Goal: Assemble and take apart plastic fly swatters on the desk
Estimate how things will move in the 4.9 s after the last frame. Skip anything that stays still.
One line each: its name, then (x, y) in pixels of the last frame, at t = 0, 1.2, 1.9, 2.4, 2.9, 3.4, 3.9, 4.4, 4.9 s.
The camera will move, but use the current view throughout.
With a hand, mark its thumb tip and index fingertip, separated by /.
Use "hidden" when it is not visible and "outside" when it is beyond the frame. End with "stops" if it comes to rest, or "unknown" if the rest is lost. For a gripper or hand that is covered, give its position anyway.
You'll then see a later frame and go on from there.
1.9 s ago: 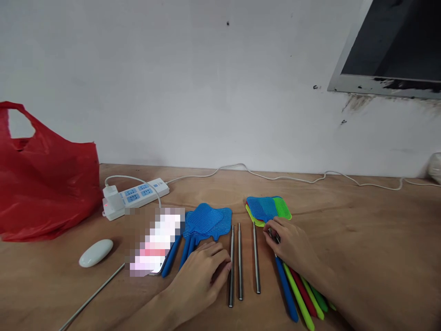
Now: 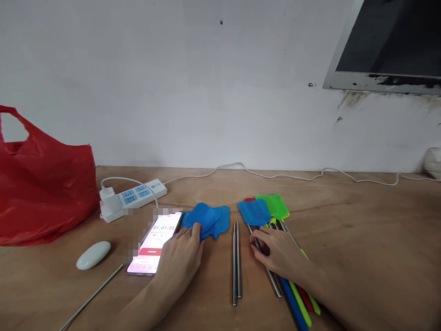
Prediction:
telescopic steel rod: (267, 268) (262, 237) (255, 231) (251, 236) (250, 237) (259, 233) (281, 235) (277, 240) (273, 242)
blue handle grip: hidden (210, 263) (213, 259) (213, 262) (218, 260) (235, 260) (298, 285) (299, 290) (298, 291)
left hand: (196, 239)/(199, 234) (223, 257)/(228, 262) (224, 252)/(233, 253) (231, 257)/(233, 265) (231, 257)/(226, 275) (233, 262)/(232, 268) (219, 251)/(219, 234) (218, 250)/(204, 226) (208, 240)/(208, 226)
right hand: (256, 244)/(253, 245) (266, 217)/(265, 218) (269, 219)/(265, 220) (262, 225)/(257, 227) (258, 230)/(253, 230) (269, 218)/(262, 226) (276, 211)/(271, 226) (269, 215)/(262, 232) (266, 219)/(259, 236)

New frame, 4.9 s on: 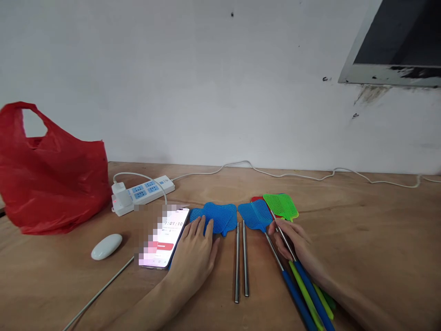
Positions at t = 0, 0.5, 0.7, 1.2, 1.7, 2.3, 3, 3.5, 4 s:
telescopic steel rod: (285, 242) (284, 244) (283, 244) (283, 245) (284, 247) (277, 263) stops
blue handle grip: (313, 294) (312, 296) (313, 297) (313, 297) (322, 297) (334, 306) (334, 306) (333, 308) (334, 312)
blue mesh swatter head: (216, 218) (223, 225) (224, 225) (224, 234) (225, 241) (225, 231) stops
left hand: (216, 237)/(216, 224) (222, 244)/(217, 220) (226, 245)/(220, 220) (226, 247)/(218, 221) (226, 240)/(219, 223) (223, 222)/(218, 221) (224, 225)/(220, 226) stops
right hand: (277, 218)/(269, 235) (274, 220)/(267, 238) (273, 220)/(268, 238) (272, 222)/(268, 240) (269, 223)/(264, 242) (258, 252)/(251, 271) (257, 257)/(251, 273) (256, 261)/(259, 281) (254, 260)/(263, 278)

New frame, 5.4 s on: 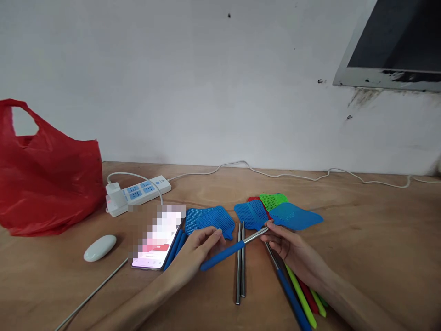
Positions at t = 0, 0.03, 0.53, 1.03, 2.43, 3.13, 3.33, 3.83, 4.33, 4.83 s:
telescopic steel rod: (254, 236) (254, 236) (249, 240) (247, 255) (248, 243) (247, 245) (246, 245) (256, 236) (257, 236) (271, 234)
blue handle grip: (223, 256) (223, 258) (219, 256) hidden (215, 265) (220, 268) (220, 267) (229, 260) (232, 264) (257, 276)
blue mesh swatter head: (294, 217) (292, 215) (295, 220) (288, 228) (298, 207) (285, 213) (284, 214) (294, 205) (288, 204) (287, 195)
left hand: (228, 230)/(224, 250) (230, 232)/(225, 252) (234, 246)/(224, 261) (245, 265)/(234, 278) (239, 260)/(233, 278) (241, 259)/(238, 279) (241, 259)/(238, 277) (241, 256)/(239, 272) (242, 261)/(242, 276) (235, 253)/(238, 260)
right hand: (268, 224)/(266, 224) (268, 224)/(267, 224) (266, 226)/(261, 230) (257, 243)/(254, 247) (287, 212)/(286, 223) (269, 225)/(270, 236) (268, 225)/(269, 238) (280, 213)/(282, 226) (277, 215)/(270, 220) (275, 216)/(273, 225)

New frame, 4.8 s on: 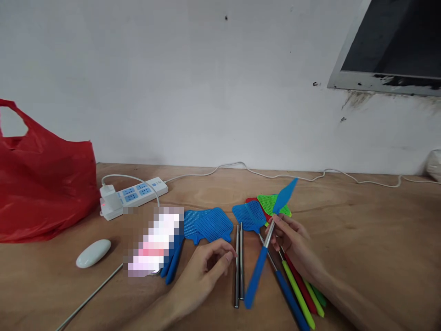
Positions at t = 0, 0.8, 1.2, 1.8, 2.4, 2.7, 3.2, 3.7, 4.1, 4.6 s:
telescopic steel rod: (269, 235) (279, 248) (279, 249) hidden hidden hidden hidden hidden hidden hidden
telescopic steel rod: (242, 261) (242, 261) (242, 261) (242, 261) (258, 262) (259, 260) (260, 261) (260, 260) (261, 257) (264, 241)
blue handle grip: (256, 278) (302, 291) (304, 294) (307, 299) stops
blue handle grip: (174, 260) (174, 260) (174, 260) (174, 260) (174, 260) (174, 260) (189, 262) (204, 264) (216, 266) (221, 269)
blue mesh swatter head: (285, 196) (260, 207) (259, 211) stops
left hand: (234, 255)/(237, 262) (225, 265)/(230, 269) (236, 259)/(232, 268) (217, 252)/(221, 237) (219, 254)/(224, 235) (217, 252)/(218, 232) (209, 251)/(217, 238) (205, 259)/(218, 248) (213, 272)/(221, 261) (220, 277)/(230, 262)
right hand: (273, 217)/(271, 226) (267, 227)/(273, 232) (267, 229)/(267, 231) (256, 263)/(238, 261) (254, 263)/(256, 267) (257, 257)/(259, 259) (257, 257)/(258, 259) (259, 259)/(254, 254) (260, 254)/(254, 249) (260, 240)/(258, 226)

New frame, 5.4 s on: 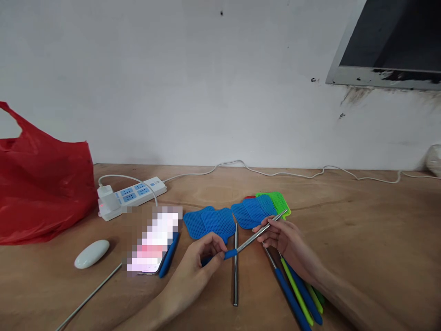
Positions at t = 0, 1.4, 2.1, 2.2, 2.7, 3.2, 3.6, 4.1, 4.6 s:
telescopic steel rod: (261, 232) (250, 253) (273, 244) (273, 244) (274, 248) (273, 250) (271, 266) stops
blue handle grip: (217, 257) (216, 273) (292, 297) (294, 297) (304, 299) (310, 298) (318, 305) (320, 307) (329, 306)
blue mesh swatter head: (219, 223) (219, 223) (219, 231) (219, 231) (219, 235) (221, 232) (223, 232) (222, 230) (219, 227)
left hand: (228, 251)/(226, 257) (229, 244)/(229, 263) (221, 250)/(225, 234) (220, 248)/(223, 230) (222, 253)/(216, 223) (226, 251)/(217, 218) (226, 246)/(216, 219) (226, 245)/(216, 217) (208, 227)/(206, 210)
right hand: (269, 218)/(265, 225) (254, 251)/(258, 251) (263, 221)/(265, 236) (263, 222)/(266, 237) (260, 226)/(262, 240) (258, 228)/(261, 245) (253, 248)/(256, 268) stops

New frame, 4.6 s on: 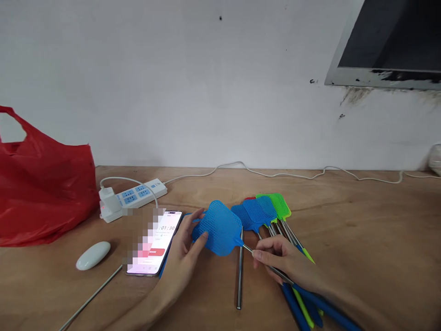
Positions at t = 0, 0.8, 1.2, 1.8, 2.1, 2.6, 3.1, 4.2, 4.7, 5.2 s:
telescopic steel rod: (273, 269) (272, 270) (273, 275) (270, 268) (258, 251) (246, 251) (248, 255) (242, 247) (245, 240) (245, 239)
blue handle grip: (327, 308) (320, 305) (319, 310) (310, 310) (238, 298) (212, 296) (210, 301) (211, 273) (214, 263) (214, 264)
blue mesh swatter head: (218, 229) (222, 232) (224, 233) (228, 223) (275, 206) (277, 209) (283, 214) (298, 205) (287, 208) (287, 207)
left hand: (208, 229)/(205, 211) (207, 230)/(210, 212) (209, 229)/(211, 213) (208, 225)/(206, 208) (210, 229)/(212, 236) (241, 263)/(230, 282) (244, 266)/(234, 292) (239, 262)/(226, 278) (230, 257)/(226, 275) (231, 257)/(228, 274)
right hand: (250, 252)/(257, 272) (250, 252)/(257, 270) (250, 257)/(258, 269) (250, 244)/(253, 255) (265, 223)/(259, 232) (260, 234)/(259, 235) (262, 241)/(264, 237) (281, 215)/(282, 224) (273, 218)/(277, 228) (270, 221)/(274, 239)

